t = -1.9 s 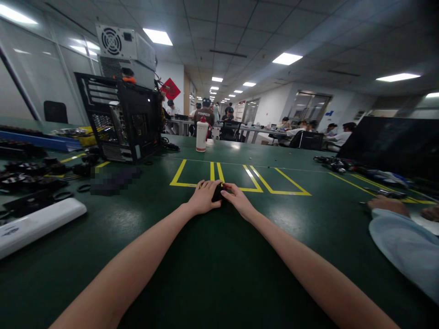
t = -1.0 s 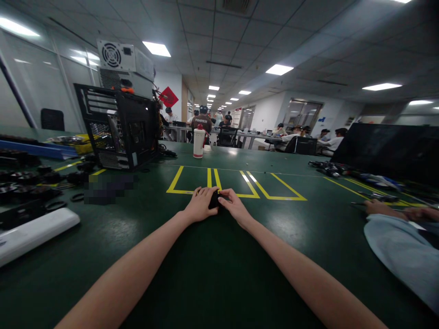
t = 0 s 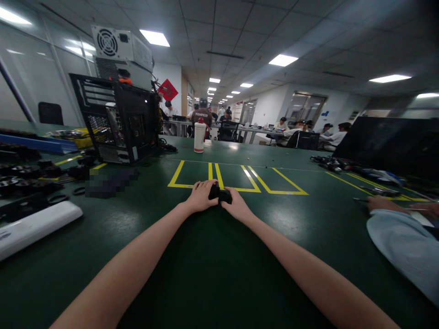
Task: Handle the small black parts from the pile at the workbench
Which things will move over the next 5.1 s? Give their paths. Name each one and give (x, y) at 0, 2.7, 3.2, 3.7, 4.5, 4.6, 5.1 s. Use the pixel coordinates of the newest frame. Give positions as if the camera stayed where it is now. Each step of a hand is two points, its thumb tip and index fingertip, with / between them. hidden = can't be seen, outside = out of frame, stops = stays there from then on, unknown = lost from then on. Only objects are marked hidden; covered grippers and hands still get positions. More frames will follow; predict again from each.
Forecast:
black computer mouse: (217, 193) hidden hidden (119, 246) (220, 190) stops
right hand: (223, 202)/(223, 188) (255, 197)/(254, 196) (255, 197)/(254, 196) (254, 196)/(252, 196) (224, 188)/(223, 186) (224, 188)/(223, 186) (226, 198)/(224, 191)

